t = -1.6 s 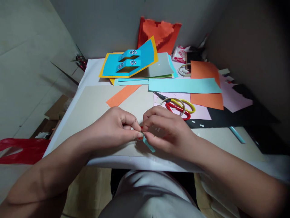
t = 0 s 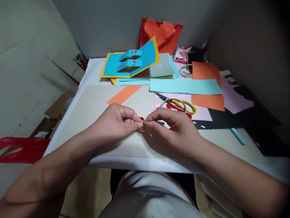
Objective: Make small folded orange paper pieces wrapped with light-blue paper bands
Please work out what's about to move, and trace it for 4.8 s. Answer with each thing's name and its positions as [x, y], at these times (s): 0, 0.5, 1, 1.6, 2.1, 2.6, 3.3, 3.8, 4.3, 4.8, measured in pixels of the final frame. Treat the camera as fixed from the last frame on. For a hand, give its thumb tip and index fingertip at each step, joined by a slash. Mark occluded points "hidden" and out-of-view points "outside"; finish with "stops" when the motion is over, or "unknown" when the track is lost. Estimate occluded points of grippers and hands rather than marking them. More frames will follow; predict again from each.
small pleated orange paper piece: [143, 124] [143, 124] [144, 124] [144, 123] [143, 119] [142, 119] [142, 121] [143, 128] [146, 127] [146, 131]
right hand: [150, 123]/[146, 126] [149, 124]/[148, 127] [151, 124]/[146, 127] [150, 123]/[148, 124] [147, 122]/[148, 126] [148, 125]/[150, 130] [149, 125]/[149, 129] [146, 125]/[147, 127] [149, 124]/[151, 128] [149, 124]/[151, 128]

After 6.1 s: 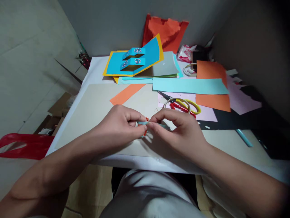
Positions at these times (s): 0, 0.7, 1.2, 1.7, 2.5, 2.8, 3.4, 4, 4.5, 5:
small pleated orange paper piece: [146, 127] [145, 128] [146, 130] [146, 133] [146, 124] [145, 123] [146, 121] [146, 120] [145, 123] [145, 129]
narrow light-blue paper band: [146, 123] [147, 123] [149, 124] [150, 128] [146, 127] [146, 127] [150, 127] [151, 127] [152, 124] [152, 126]
left hand: [144, 126]/[146, 131] [146, 127]/[146, 133] [148, 127]/[149, 134] [147, 131]/[147, 137] [144, 127]/[144, 130] [141, 128]/[144, 135] [141, 124]/[144, 129] [142, 122]/[145, 124] [142, 120]/[146, 124] [146, 123]/[145, 127]
right hand: [151, 124]/[152, 129] [152, 122]/[151, 126] [153, 123]/[148, 123] [154, 127]/[146, 128] [152, 129]/[150, 132] [152, 129]/[148, 131] [155, 122]/[150, 126] [156, 122]/[153, 125] [157, 120]/[152, 120] [156, 123]/[150, 125]

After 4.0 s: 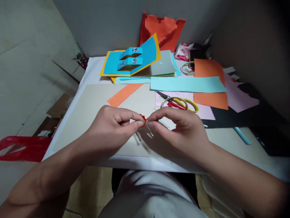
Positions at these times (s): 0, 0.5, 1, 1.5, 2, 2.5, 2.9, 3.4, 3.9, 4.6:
small pleated orange paper piece: [143, 121] [142, 123] [142, 129] [141, 131] [141, 132] [142, 130] [142, 129] [144, 126] [144, 133] [143, 131]
left hand: [139, 122]/[142, 125] [139, 121]/[143, 124] [143, 124]/[143, 127] [141, 126]/[142, 130] [142, 129]/[141, 132] [140, 128]/[141, 130] [139, 127]/[142, 129] [139, 126]/[140, 132] [143, 128]/[140, 133] [143, 127]/[142, 133]
right hand: [153, 123]/[150, 125] [154, 120]/[149, 120] [153, 123]/[147, 125] [145, 132]/[147, 127] [147, 132]/[145, 129] [155, 125]/[148, 124] [147, 132]/[147, 126] [149, 129]/[150, 132] [149, 129]/[150, 131] [147, 129]/[150, 126]

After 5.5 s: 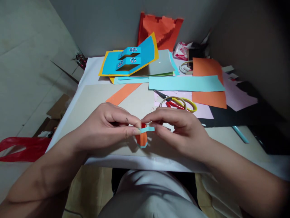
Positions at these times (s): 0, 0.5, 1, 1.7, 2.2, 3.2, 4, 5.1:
small pleated orange paper piece: [142, 136] [142, 136] [140, 135] [139, 128] [137, 126] [142, 124] [141, 135] [143, 139]
narrow light-blue paper band: [146, 130] [146, 131] [143, 131] [143, 127] [140, 123] [142, 123] [144, 128] [146, 133]
left hand: [143, 132]/[141, 137] [143, 131]/[139, 134] [139, 129]/[138, 132] [137, 126]/[138, 131] [134, 125]/[136, 126] [139, 123]/[141, 126] [142, 130]/[141, 131] [142, 133]/[143, 134]
right hand: [155, 126]/[141, 126] [158, 128]/[142, 130] [149, 128]/[146, 132] [149, 127]/[143, 127] [148, 128]/[148, 131] [144, 128]/[148, 129] [152, 118]/[148, 117] [147, 130]/[147, 134]

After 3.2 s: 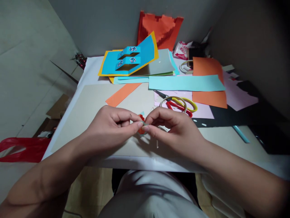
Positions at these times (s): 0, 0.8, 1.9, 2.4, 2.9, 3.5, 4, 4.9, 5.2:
small pleated orange paper piece: [142, 125] [141, 136] [143, 140] [145, 138] [144, 139] [141, 137] [141, 134] [140, 132] [137, 133]
narrow light-blue paper band: [142, 124] [144, 128] [146, 134] [146, 135] [146, 134] [144, 131] [142, 126] [142, 126] [141, 124]
left hand: [139, 124]/[141, 127] [142, 131]/[141, 132] [143, 134]/[143, 134] [143, 133]/[143, 135] [144, 134]/[142, 136] [141, 133]/[138, 133] [142, 128]/[140, 131] unknown
right hand: [144, 128]/[148, 130] [152, 118]/[148, 118] [148, 130]/[147, 135] [146, 130]/[145, 136] [146, 129]/[144, 135] [146, 124]/[145, 128] [143, 128]/[147, 130] [144, 130]/[149, 127] [149, 124]/[146, 126]

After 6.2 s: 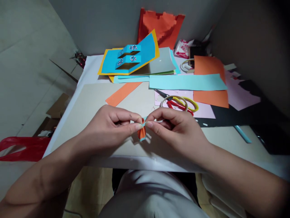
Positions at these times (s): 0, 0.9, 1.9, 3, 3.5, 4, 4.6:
small pleated orange paper piece: [142, 130] [141, 137] [143, 138] [150, 129] [145, 127] stops
narrow light-blue paper band: [143, 125] [141, 124] [145, 125] [144, 121] [142, 119] stops
left hand: [143, 125]/[141, 129] [147, 127]/[141, 129] [139, 130]/[138, 133] [145, 122]/[142, 127] [142, 121]/[138, 125] [140, 121]/[138, 124] [141, 120]/[141, 123]
right hand: [147, 124]/[148, 128] [147, 124]/[148, 130] [158, 114]/[154, 117] [146, 121]/[151, 126] [146, 118]/[150, 124] [147, 118]/[149, 122] [150, 121]/[151, 126]

